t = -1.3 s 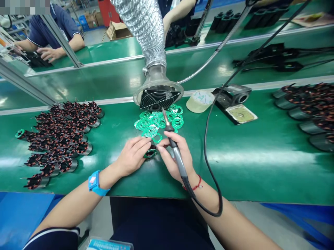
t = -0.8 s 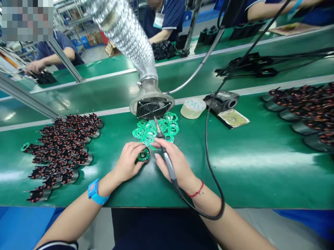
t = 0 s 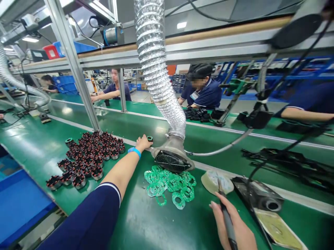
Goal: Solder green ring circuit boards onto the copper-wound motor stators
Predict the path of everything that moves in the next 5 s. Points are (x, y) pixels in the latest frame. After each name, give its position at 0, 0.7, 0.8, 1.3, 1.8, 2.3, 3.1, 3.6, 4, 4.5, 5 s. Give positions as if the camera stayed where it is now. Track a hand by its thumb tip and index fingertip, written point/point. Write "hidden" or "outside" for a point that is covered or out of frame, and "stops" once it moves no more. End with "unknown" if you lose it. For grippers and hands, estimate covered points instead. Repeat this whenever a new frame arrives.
gray soldering iron: (228, 221) (212, 235) (196, 231) (168, 213) (179, 228) outside outside outside outside (188, 249) (186, 227)
motor stator with green ring board: (150, 140) (134, 143) stops
copper-wound motor stator: (100, 171) (97, 173) (102, 176) (136, 197) (144, 201) (149, 206) (152, 204) (152, 204) (151, 205) (150, 205) (148, 204)
left hand: (154, 140)/(149, 135) (96, 178)/(99, 177) (104, 181)/(106, 180) (133, 209)/(139, 190) (141, 207)/(151, 196) (146, 215)/(156, 203) (149, 214)/(155, 202) (149, 213)/(154, 202) (148, 214)/(154, 203) (149, 215)/(153, 202) (148, 218)/(156, 201)
right hand: (212, 204)/(214, 195) (190, 213)/(192, 206) (180, 212)/(185, 205) (161, 209)/(161, 195) (171, 218)/(168, 205) (188, 238)/(185, 231) (186, 239)/(181, 232) (183, 238)/(179, 232) (182, 239)/(177, 232) (176, 226)/(173, 209) (168, 207)/(178, 201)

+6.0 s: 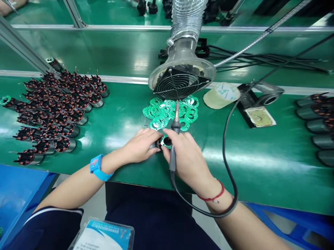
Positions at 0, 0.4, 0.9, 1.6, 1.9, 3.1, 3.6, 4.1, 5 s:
gray soldering iron: (174, 146) (179, 157) (184, 157) (181, 152) (181, 162) (183, 159) (181, 153) (173, 148) (204, 164)
green ring circuit board: (166, 142) (165, 145) (166, 145) (166, 144) (164, 146) (162, 146) (161, 144) (159, 140) (159, 140)
left hand: (158, 148)/(164, 138) (161, 152)/(169, 141) (162, 151)/(168, 137) (159, 151)/(168, 137) (167, 155)/(171, 141) (162, 151)/(172, 145) (158, 154)/(166, 133) (156, 139)/(154, 141) (148, 136)/(148, 138)
right hand: (165, 145)/(162, 131) (168, 152)/(168, 136) (165, 153)/(174, 135) (168, 150)/(167, 135) (169, 157)/(172, 140) (169, 154)/(176, 140) (167, 152)/(170, 134) (159, 147)/(159, 130) (182, 156)/(176, 148)

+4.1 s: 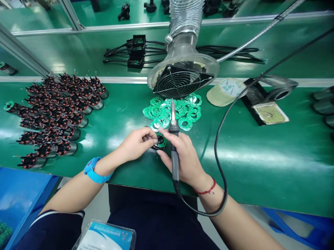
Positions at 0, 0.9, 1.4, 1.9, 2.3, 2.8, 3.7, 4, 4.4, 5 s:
gray soldering iron: (174, 149) (207, 167) (171, 150) (181, 146) (168, 156) (191, 156) (210, 161) (205, 162) (204, 167) (208, 170)
left hand: (156, 141)/(154, 142) (148, 137)/(148, 139) (148, 137)/(147, 139) (149, 138)/(150, 141) (152, 138)/(154, 139) (149, 136)/(149, 138) stops
right hand: (160, 149)/(159, 132) (184, 158)/(177, 150) (162, 149)/(155, 132) (164, 145)/(168, 127) (159, 149)/(153, 136) (173, 146)/(174, 130) (190, 153)/(180, 146) (186, 154)/(177, 147) (181, 155)/(174, 148) (184, 158)/(180, 146)

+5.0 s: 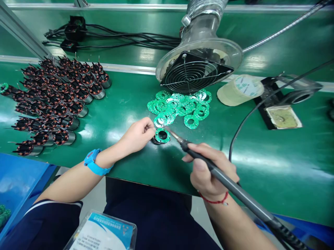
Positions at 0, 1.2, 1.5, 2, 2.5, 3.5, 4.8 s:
gray soldering iron: (217, 173) (183, 139) (176, 141) (171, 147) (186, 150) (208, 150) (175, 135)
copper-wound motor stator: (159, 138) (163, 132) (163, 134) (160, 137) (160, 135) (160, 135) (156, 121)
green ring circuit board: (162, 135) (169, 130) (164, 133) (162, 136) (162, 133) (162, 133) (158, 120)
left hand: (152, 130)/(151, 133) (151, 131)/(152, 132) (158, 133)/(160, 121) (158, 133)/(157, 135) (154, 127)/(153, 129) (152, 126)/(153, 129) (159, 139)/(160, 116)
right hand: (190, 157)/(188, 145) (164, 139)/(172, 120) (158, 141)/(165, 122) (160, 145)/(156, 129) (171, 138)/(170, 123) (186, 138)/(188, 122) (163, 132)/(166, 119)

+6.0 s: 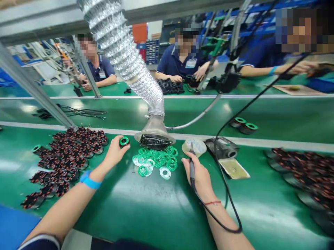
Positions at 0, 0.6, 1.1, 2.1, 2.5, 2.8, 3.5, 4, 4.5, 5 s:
gray soldering iron: (192, 169) (204, 178) (190, 190) (193, 202) (161, 186) (146, 176) (159, 196) (188, 208) (185, 206) (184, 207)
copper-wound motor stator: (124, 142) (98, 135) stops
green ring circuit board: (124, 141) (97, 134) stops
copper-wound motor stator: (62, 188) (62, 188) (62, 188) (62, 188) (67, 192) (97, 190) (131, 185) (136, 185) stops
left hand: (128, 145)/(125, 138) (118, 160)/(115, 142) outside/(114, 221) (75, 238)/(74, 217) (67, 202)/(67, 193) (96, 207)/(99, 191) (130, 194)/(135, 178) (136, 193)/(139, 179) stops
right hand: (184, 159)/(184, 153) (191, 168)/(191, 157) (177, 178)/(179, 169) (175, 187)/(181, 178) (152, 187)/(154, 176) (144, 181)/(140, 174) (152, 195)/(147, 184) (169, 198)/(165, 195) (168, 196)/(163, 194) (166, 197)/(162, 193)

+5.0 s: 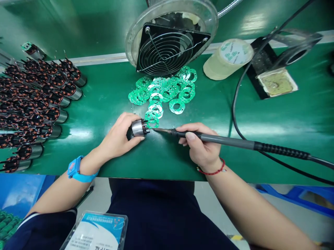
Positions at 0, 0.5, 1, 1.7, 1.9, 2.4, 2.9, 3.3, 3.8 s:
gray soldering iron: (214, 140) (210, 143) (182, 140) (167, 142) (163, 142) (156, 132) (166, 144) (171, 140) (167, 140)
copper-wound motor stator: (139, 128) (140, 129) (136, 129) (141, 137) (139, 137) (141, 133) (143, 136) (148, 134) (148, 135)
green ring circuit board: (152, 122) (152, 122) (152, 122) (157, 138) (158, 137) (154, 128) (152, 131) (152, 131) (149, 133)
left hand: (141, 136)/(143, 121) (142, 136)/(144, 122) (142, 135)/(139, 121) (145, 145)/(148, 129) (136, 141)/(145, 129) (142, 138)/(149, 124) (153, 142)/(153, 125) (152, 139)/(157, 127) (148, 141)/(157, 131)
right hand: (185, 133)/(176, 130) (181, 135)/(179, 127) (169, 135)/(163, 124) (148, 144)/(153, 124) (147, 148)/(151, 128) (145, 136)/(141, 117) (156, 140)/(152, 124) (157, 139)/(162, 122) (157, 138)/(157, 122)

